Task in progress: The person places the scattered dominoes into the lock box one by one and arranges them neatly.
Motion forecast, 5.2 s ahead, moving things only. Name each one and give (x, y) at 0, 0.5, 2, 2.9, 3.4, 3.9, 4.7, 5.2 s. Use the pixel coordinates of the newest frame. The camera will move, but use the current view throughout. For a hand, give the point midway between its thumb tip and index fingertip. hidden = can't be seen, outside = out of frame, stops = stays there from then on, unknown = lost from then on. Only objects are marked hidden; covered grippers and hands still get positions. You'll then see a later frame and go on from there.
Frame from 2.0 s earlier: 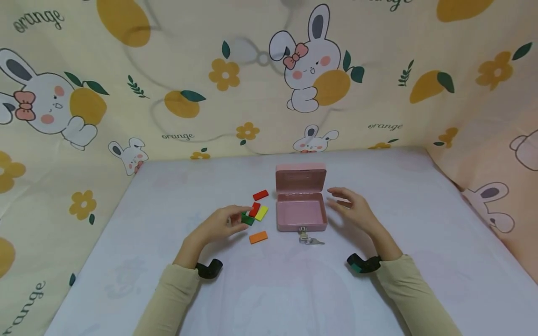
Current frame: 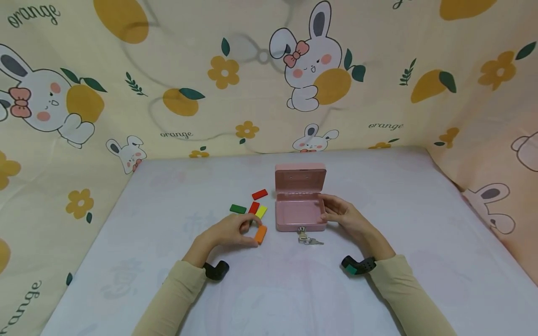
orange domino: (261, 234) (264, 223) (285, 211) (296, 207) (302, 208) (307, 208) (312, 210) (313, 211)
left hand: (264, 236) (268, 225) (290, 214) (300, 209) (307, 210) (312, 210) (317, 211) (317, 211)

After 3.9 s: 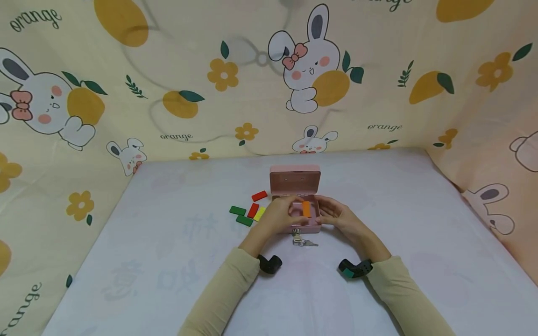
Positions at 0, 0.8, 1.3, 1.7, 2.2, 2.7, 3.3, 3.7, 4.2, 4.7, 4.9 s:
left hand: (311, 211) (316, 212) (317, 212) (317, 213) (317, 213) (316, 209) (312, 206) (303, 210) (292, 212) (279, 214) (276, 215)

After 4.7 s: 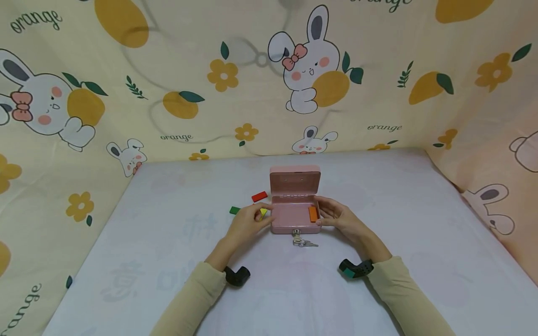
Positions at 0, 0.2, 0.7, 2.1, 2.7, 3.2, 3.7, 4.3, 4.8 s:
yellow domino: (263, 212) (263, 212) (263, 212) (262, 216) (262, 213) (266, 211) (271, 209) (280, 209) (288, 211)
left hand: (279, 214) (276, 215) (267, 215) (266, 217) (266, 216) (269, 213) (275, 211) (284, 212) (291, 213)

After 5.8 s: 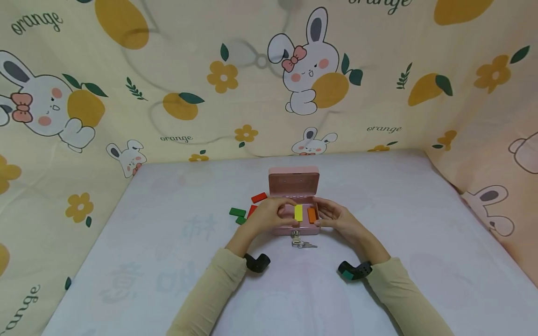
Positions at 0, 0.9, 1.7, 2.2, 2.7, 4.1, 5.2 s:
left hand: (303, 215) (309, 216) (308, 215) (308, 215) (308, 215) (304, 212) (285, 219)

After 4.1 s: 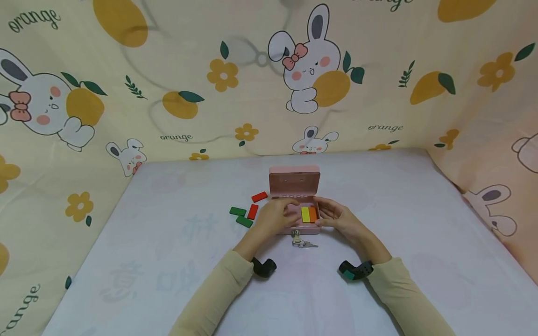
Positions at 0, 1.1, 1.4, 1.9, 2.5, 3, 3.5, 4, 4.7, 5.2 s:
left hand: (305, 212) (286, 218) (278, 219) (262, 217) (250, 220) stops

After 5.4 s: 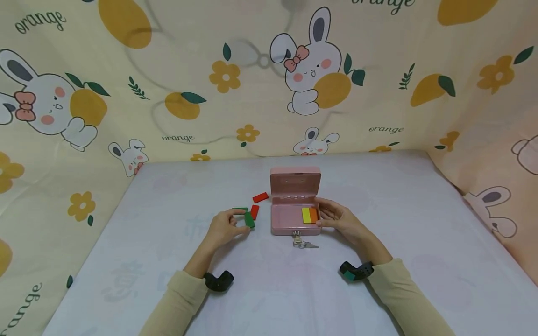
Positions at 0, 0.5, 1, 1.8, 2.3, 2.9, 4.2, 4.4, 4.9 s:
green domino: (250, 219) (256, 216) (265, 213) (281, 210) (291, 208) (296, 212) stops
left hand: (253, 221) (260, 217) (268, 213) (285, 211) (294, 210) (300, 212) stops

